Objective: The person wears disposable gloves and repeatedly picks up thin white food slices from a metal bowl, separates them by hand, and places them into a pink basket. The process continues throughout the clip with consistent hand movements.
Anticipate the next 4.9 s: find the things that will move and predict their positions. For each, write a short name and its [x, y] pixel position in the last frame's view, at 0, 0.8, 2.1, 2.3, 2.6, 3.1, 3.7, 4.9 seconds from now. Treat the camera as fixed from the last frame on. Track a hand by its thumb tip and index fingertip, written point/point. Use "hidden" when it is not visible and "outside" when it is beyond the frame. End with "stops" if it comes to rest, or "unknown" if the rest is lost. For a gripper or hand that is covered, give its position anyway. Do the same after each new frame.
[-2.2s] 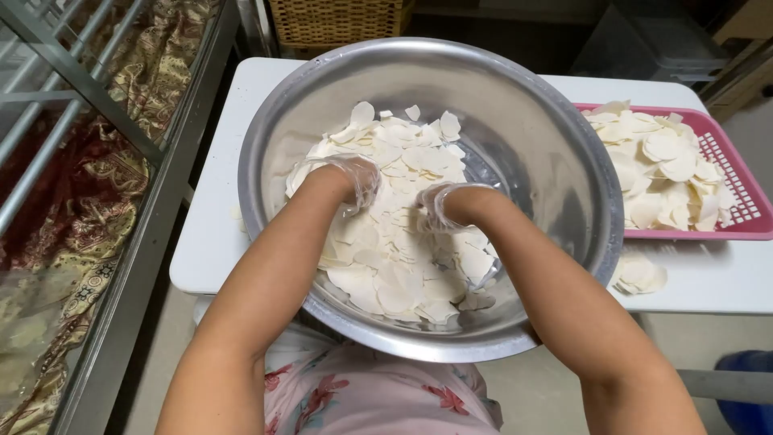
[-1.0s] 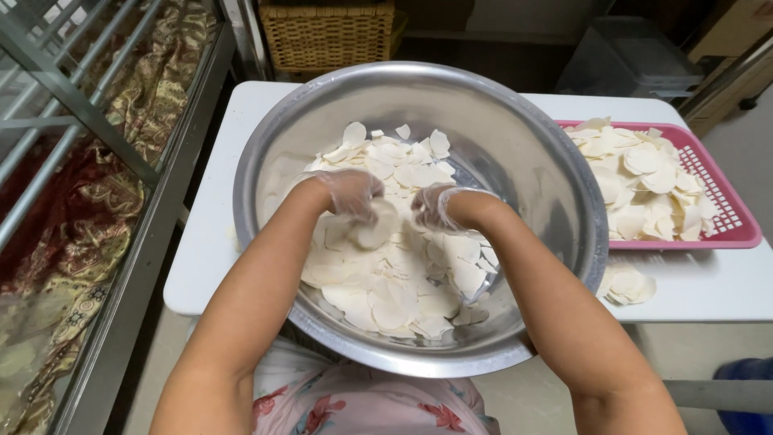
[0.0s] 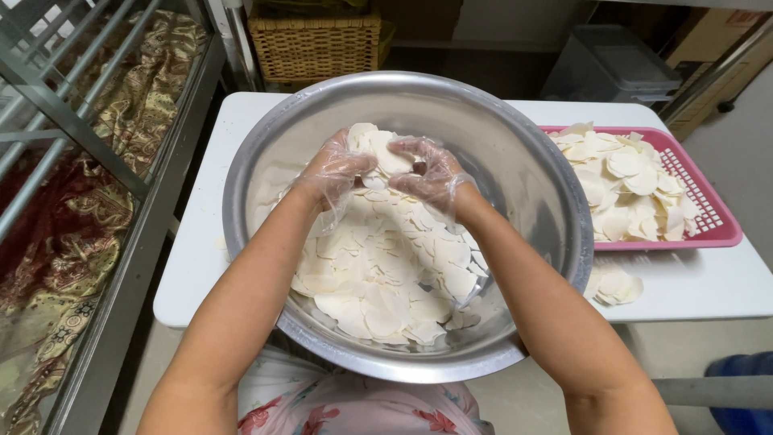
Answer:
left hand: [378, 167]/[371, 138] [376, 159]/[369, 132] [375, 164]/[370, 130] [373, 163]/[367, 126] [369, 160]/[363, 125] [374, 165]/[373, 124] [392, 171]/[377, 124] [370, 140]/[359, 131]
right hand: [380, 182]/[390, 145] [399, 152]/[406, 140] [421, 149]/[417, 139] [420, 156]/[420, 136] [413, 157]/[410, 135] [402, 156]/[402, 134] [399, 162]/[399, 138] [386, 174]/[391, 139]

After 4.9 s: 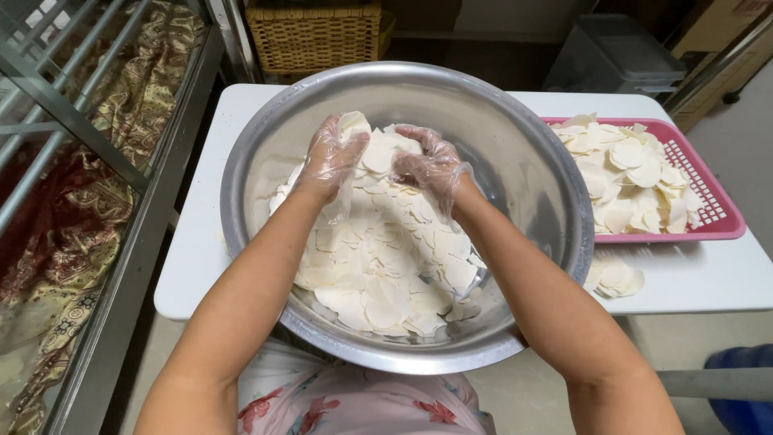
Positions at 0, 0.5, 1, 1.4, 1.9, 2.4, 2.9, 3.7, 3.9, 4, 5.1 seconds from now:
handful of thin white slices: [382, 151] [387, 153] [400, 149] [425, 160] [649, 150] hidden hidden hidden hidden hidden hidden
stack of round white slices: hidden hidden hidden [356, 130] [360, 131] [371, 144] [384, 161] [384, 167] [385, 165] [386, 165] [425, 160]
left hand: [371, 132]/[359, 122] [372, 131]/[359, 121] [383, 137]/[371, 120] [378, 136]/[364, 118] [370, 135]/[367, 122] [376, 144]/[363, 130] [375, 148]/[369, 137] [371, 135]/[375, 135] [368, 136]/[373, 134] [366, 134]/[372, 133] [205, 121]/[221, 104]
right hand: [387, 167]/[393, 130] [384, 152]/[388, 135] [403, 158]/[410, 121] [424, 169]/[416, 143] [643, 160]/[663, 125] [575, 139]/[595, 112] [385, 182]/[401, 150] [395, 176]/[399, 151] [398, 173]/[398, 151] [400, 173]/[399, 151] [423, 133]/[405, 137]

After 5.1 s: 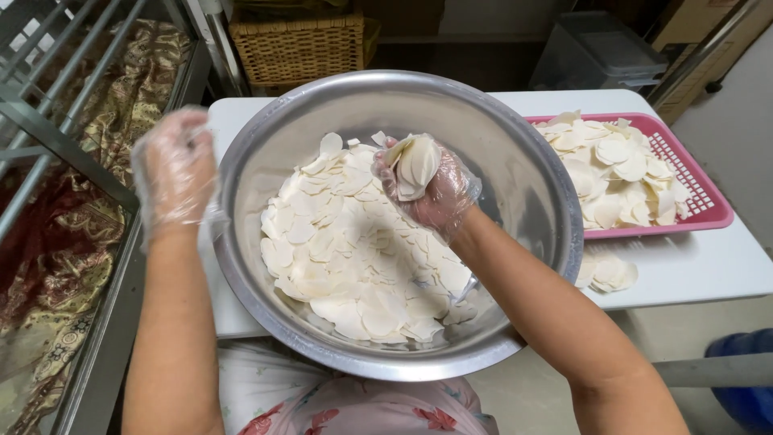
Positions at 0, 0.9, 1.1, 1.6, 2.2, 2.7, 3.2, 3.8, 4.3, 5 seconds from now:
stack of round white slices: [414, 164] [431, 159] [428, 161] [423, 164] [423, 167] [425, 165] [425, 167] [436, 161] [424, 168] [434, 162]
left hand: [193, 137]/[208, 119] [379, 129]/[380, 124] [344, 109]/[347, 99] [405, 153]/[396, 138] [425, 189]/[411, 169] [433, 189]/[417, 169] [428, 183]/[420, 172] [372, 120]/[365, 108] [365, 112]/[360, 118] [436, 185]/[429, 153]
right hand: [411, 138]/[393, 142] [440, 130]/[391, 134] [434, 131]/[384, 136] [432, 130]/[388, 139] [426, 130]/[401, 154] [429, 132]/[394, 137] [412, 125]/[382, 135] [450, 123]/[399, 121] [445, 123]/[383, 133] [442, 114]/[394, 145]

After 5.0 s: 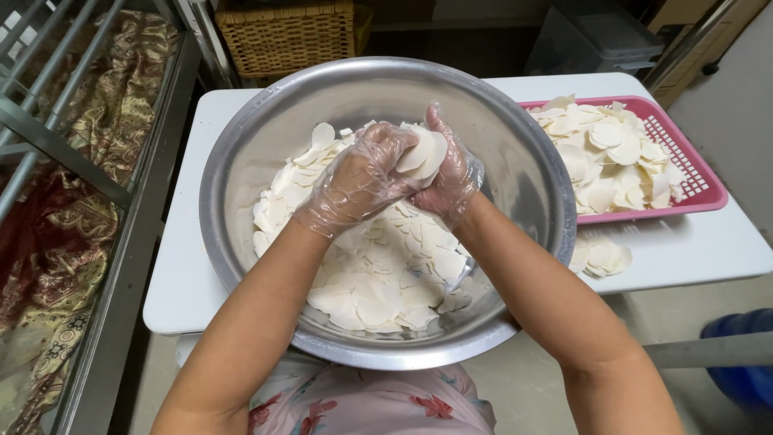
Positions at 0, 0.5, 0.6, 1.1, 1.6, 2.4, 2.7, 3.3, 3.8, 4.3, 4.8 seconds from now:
stack of round white slices: [422, 153] [418, 155] [417, 156] [411, 157] [407, 147] [406, 147] [409, 151] stops
left hand: [424, 176]/[416, 144] [399, 159]/[409, 147] [395, 158]/[411, 147] [345, 131]/[354, 130] [426, 154]/[414, 136] [417, 159]/[417, 130] [394, 164]/[412, 135] [373, 144]/[383, 123] [430, 171]/[409, 136] [397, 152]/[414, 126] [390, 153]/[403, 127]
right hand: [429, 104]/[380, 136] [425, 105]/[374, 133] [426, 104]/[371, 130] [435, 103]/[366, 125] [435, 109]/[397, 104] [438, 113]/[401, 101] [442, 110]/[398, 103] [421, 120]/[390, 100] [425, 122]/[405, 103] [426, 118]/[398, 103] [424, 121]/[388, 122]

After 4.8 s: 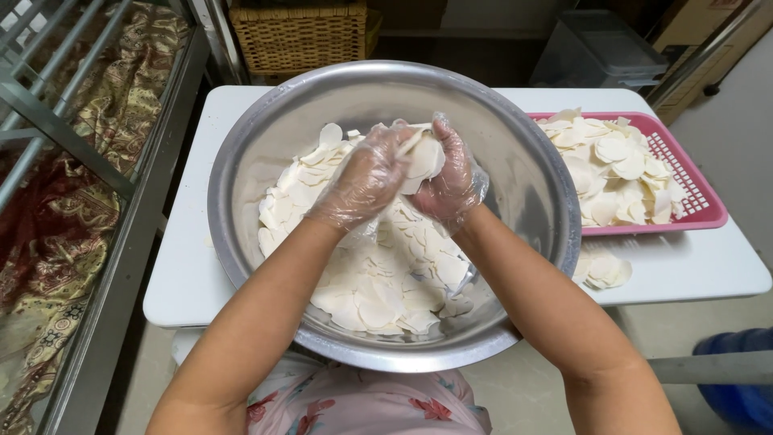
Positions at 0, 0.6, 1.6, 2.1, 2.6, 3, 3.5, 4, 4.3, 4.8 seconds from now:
stack of round white slices: [422, 157] [421, 158] [423, 154] [421, 154] [409, 150] [412, 144] [413, 148] [398, 136] [388, 130] [398, 145]
left hand: [401, 158]/[415, 132] [422, 174]/[417, 136] [441, 189]/[422, 137] [429, 174]/[420, 137] [380, 143]/[385, 127] [433, 165]/[413, 131] [401, 150]/[412, 127] [369, 135]/[382, 114] [361, 125]/[371, 108] [368, 120]/[374, 116]
right hand: [434, 127]/[398, 126] [427, 114]/[392, 128] [434, 115]/[407, 126] [433, 118]/[404, 123] [427, 116]/[387, 125] [423, 120]/[400, 124] [426, 112]/[395, 116] [436, 107]/[392, 105] [430, 120]/[401, 113] [400, 132]/[394, 129]

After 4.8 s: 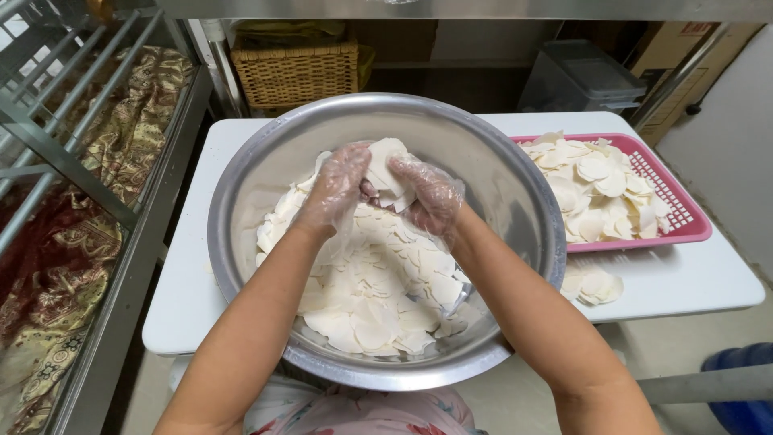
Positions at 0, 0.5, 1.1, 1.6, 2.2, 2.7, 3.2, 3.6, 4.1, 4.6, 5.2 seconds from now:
stack of round white slices: [389, 170] [405, 156] [521, 100] [582, 184] hidden hidden hidden hidden hidden hidden hidden
small white slice fragment: hidden [361, 158] [358, 161] [362, 164] [424, 215] [613, 229] hidden hidden hidden hidden hidden
left hand: [360, 149]/[367, 145] [357, 165]/[358, 147] [365, 155]/[363, 154] [367, 159]/[367, 157] [424, 211]/[424, 202] [404, 181]/[408, 181] [395, 180]/[397, 178] [351, 188]/[355, 191] [340, 223]/[339, 228] [333, 208]/[331, 211] [323, 230]/[322, 229]
right hand: [390, 159]/[386, 157] [411, 153]/[413, 151] [528, 105]/[525, 101] [580, 178]/[599, 172] [450, 238]/[444, 201] [610, 229]/[632, 222] [567, 279]/[571, 274] [548, 198]/[548, 177] [396, 262]/[395, 253] [376, 272]/[388, 248] [371, 261]/[390, 236]

